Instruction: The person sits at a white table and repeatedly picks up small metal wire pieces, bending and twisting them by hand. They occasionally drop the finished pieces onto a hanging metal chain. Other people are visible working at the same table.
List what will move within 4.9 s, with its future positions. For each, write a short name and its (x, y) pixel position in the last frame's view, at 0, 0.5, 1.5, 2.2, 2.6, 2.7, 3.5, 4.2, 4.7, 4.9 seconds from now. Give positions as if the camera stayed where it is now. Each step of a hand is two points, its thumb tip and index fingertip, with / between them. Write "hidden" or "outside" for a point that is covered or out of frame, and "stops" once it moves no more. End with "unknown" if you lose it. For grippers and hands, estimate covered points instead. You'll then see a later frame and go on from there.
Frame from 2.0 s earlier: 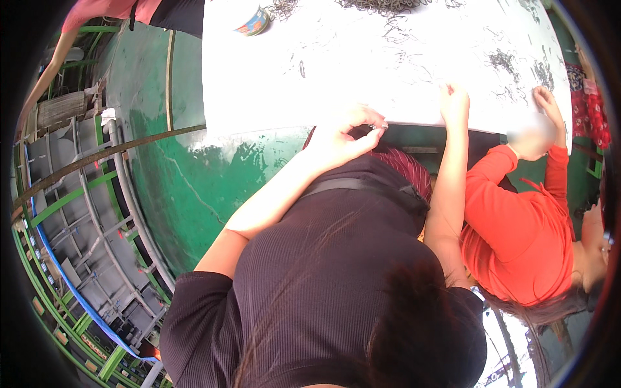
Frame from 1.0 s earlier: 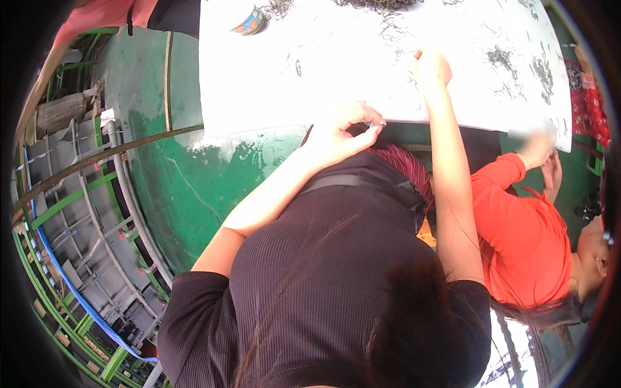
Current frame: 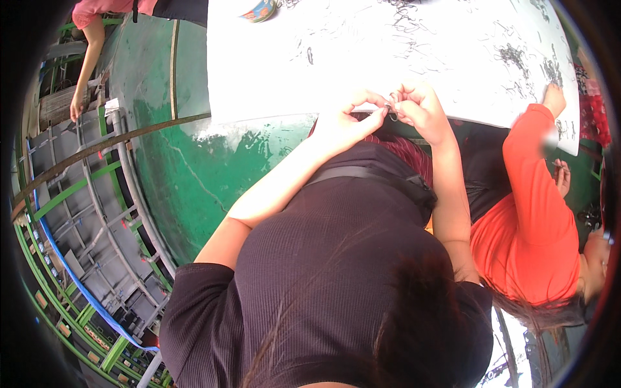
chain of metal hooks and clips: (386, 108) (383, 112) (388, 114) (389, 113) (389, 108) (387, 107) (372, 109) (361, 127) (340, 118) (335, 118)
silver metal clip: hidden hidden (381, 77) (391, 105) (390, 105) (388, 105) (374, 108) hidden hidden hidden
dark wire hook: hidden hidden hidden hidden hidden hidden hidden (367, 128) (364, 123) (350, 124)
left hand: (383, 114)/(384, 107) (385, 117)/(388, 107) (379, 77)/(375, 75) (389, 104)/(387, 95) (389, 111)/(385, 104) (388, 112)/(383, 105) (370, 118)/(369, 109) (357, 133)/(353, 127) (322, 111)/(319, 96) (295, 87)/(292, 75)
right hand: (397, 105)/(393, 104) (400, 103)/(403, 102) (399, 115)/(404, 113) (398, 114)/(402, 114) (394, 119)/(395, 113) (399, 108)/(398, 102) (375, 55)/(384, 53) (375, 103)/(372, 105) (369, 126)/(368, 121) (354, 126)/(355, 122)

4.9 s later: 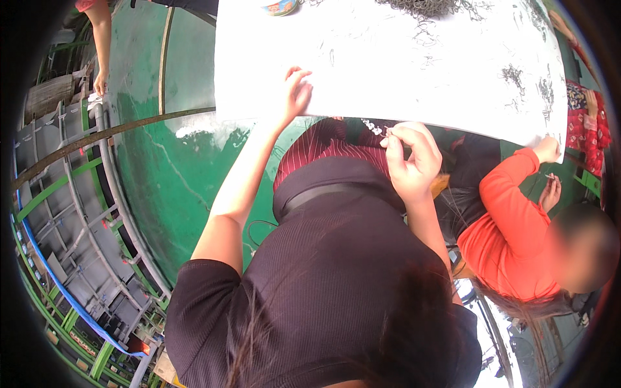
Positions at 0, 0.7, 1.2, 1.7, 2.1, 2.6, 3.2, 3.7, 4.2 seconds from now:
chain of metal hooks and clips: (373, 127) (350, 123) (380, 116) (359, 110) (366, 113) (371, 113) (364, 118) (358, 135) (366, 131)
dark wire hook: (387, 134) (371, 123) hidden hidden hidden hidden hidden hidden hidden
silver metal clip: hidden (333, 77) (383, 111) (360, 109) (369, 111) (372, 112) hidden hidden hidden
dark wire hook: hidden hidden hidden hidden hidden (401, 109) (374, 113) (377, 145) hidden
left hand: (311, 88)/(310, 76) (330, 73)/(330, 79) (370, 118)/(372, 109) (354, 119)/(352, 112) (365, 119)/(364, 112) (365, 119)/(366, 112) (360, 127)/(359, 120) (349, 83)/(337, 84) (341, 84)/(338, 84)
right hand: (389, 136)/(393, 133) (375, 125)/(377, 120) (379, 122)/(382, 121) (438, 86)/(440, 82) (449, 74)/(454, 75) (408, 98)/(405, 95) (379, 103)/(379, 105) (380, 143)/(383, 143) (370, 140)/(374, 141)

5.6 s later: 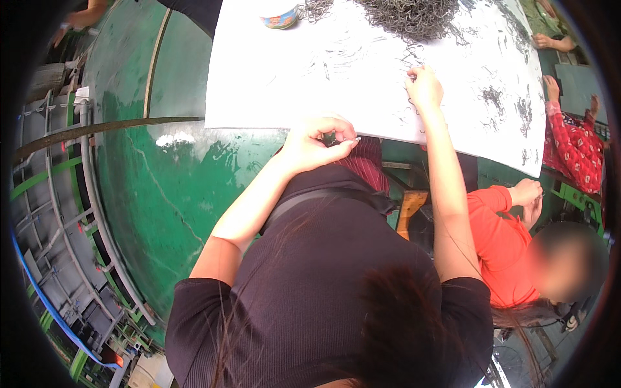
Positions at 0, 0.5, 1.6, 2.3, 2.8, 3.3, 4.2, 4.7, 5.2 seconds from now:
chain of metal hooks and clips: (356, 140) (343, 121) (357, 133) (348, 152) (373, 233) (338, 328) outside outside outside
silver metal clip: (357, 139) (340, 123) hidden hidden hidden hidden hidden hidden hidden
dark wire hook: hidden (421, 74) (366, 129) hidden hidden hidden hidden hidden hidden
left hand: (353, 143)/(351, 139) (341, 132)/(338, 127) (346, 141)/(345, 134) (368, 130)/(368, 128) (332, 179)/(333, 174) (338, 206)/(340, 201) (359, 219)/(353, 213) (357, 225)/(353, 213) (350, 205)/(360, 199)
right hand: (412, 79)/(412, 73) (418, 72)/(420, 75) (367, 125)/(367, 127) (404, 184)/(408, 185) (396, 343)/(398, 346) outside outside outside outside

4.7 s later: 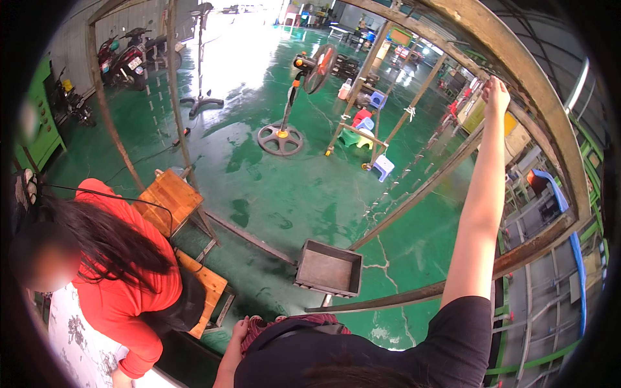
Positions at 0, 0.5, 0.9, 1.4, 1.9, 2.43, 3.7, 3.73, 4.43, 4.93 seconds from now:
chain of metal hooks and clips: (429, 151) (385, 201) stops
left hand: (248, 317)/(247, 321) (247, 329)/(237, 325) (245, 332)/(239, 329) (258, 371)/(341, 352) (284, 372)/(396, 336) (278, 352)/(337, 305) (248, 363)/(247, 364) (249, 365)/(248, 366) (239, 375)/(240, 378) (240, 360)/(244, 363)
right hand: (492, 76)/(489, 77) (493, 82)/(489, 81) (446, 165)/(439, 166) (365, 234)/(372, 229) (360, 228)/(366, 222) (354, 225)/(359, 214) (360, 225)/(359, 226) (359, 226)/(358, 227) (360, 232)/(357, 237) (362, 230)/(362, 235)

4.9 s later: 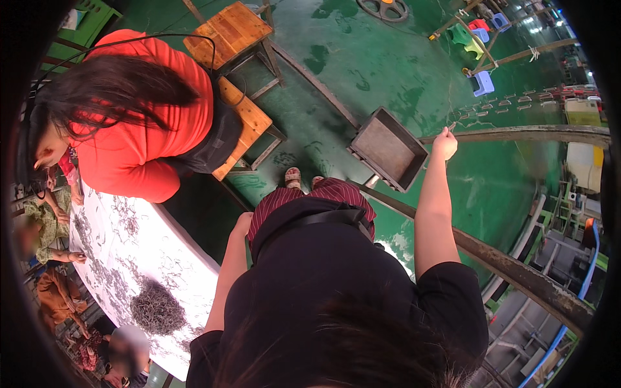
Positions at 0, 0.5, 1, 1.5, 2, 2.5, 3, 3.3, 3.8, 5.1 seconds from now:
short chain of metal hooks and clips: (451, 127) (440, 125) (358, 106) (239, 165) (219, 247) (211, 264) (210, 288) (212, 286) (219, 298) (217, 293)
silver metal clip: hidden hidden hidden hidden hidden (220, 299) (202, 291) (208, 289) (218, 298) (217, 293)
left hand: (258, 213)/(261, 217) (262, 244)/(262, 241) (268, 283)/(265, 271) (289, 292)/(284, 289) (206, 296)/(211, 299) (207, 296)/(209, 296) (204, 292)/(208, 290) (212, 291)/(213, 292) (221, 298)/(222, 301) (222, 293)/(223, 295)
right hand: (445, 128)/(443, 133) (443, 129)/(442, 131) (365, 105)/(361, 103) (241, 163)/(239, 161) (217, 242)/(216, 241) (209, 261)/(209, 260) (215, 287)/(216, 282) (219, 287)/(217, 283) (169, 258)/(165, 258) (206, 291)/(207, 292)

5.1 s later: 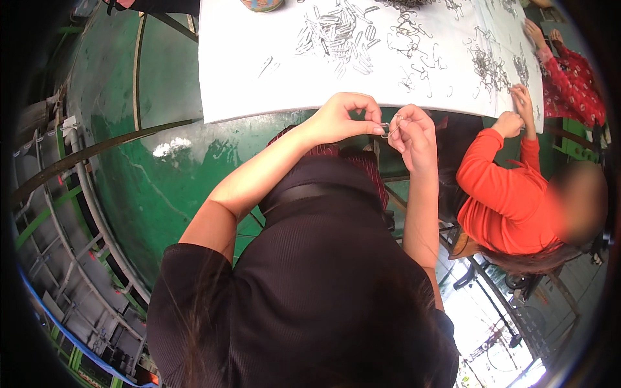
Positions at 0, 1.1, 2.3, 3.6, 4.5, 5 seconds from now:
short chain of metal hooks and clips: (384, 128) (378, 137) (372, 127) (374, 134) (379, 129) (381, 134)
dark wire hook: (390, 131) (388, 146) hidden hidden hidden hidden
dark wire hook: hidden hidden hidden (406, 61) (387, 120) (388, 128)
left hand: (377, 132)/(372, 127) (337, 72)/(329, 67) (378, 127)/(381, 127) (370, 134)/(372, 136) (373, 126)/(378, 126) (374, 135)/(378, 133)
right hand: (401, 122)/(400, 122) (388, 147)/(392, 147) (373, 134)/(375, 128) (410, 61)/(407, 63) (389, 119)/(391, 120) (390, 127)/(393, 128)

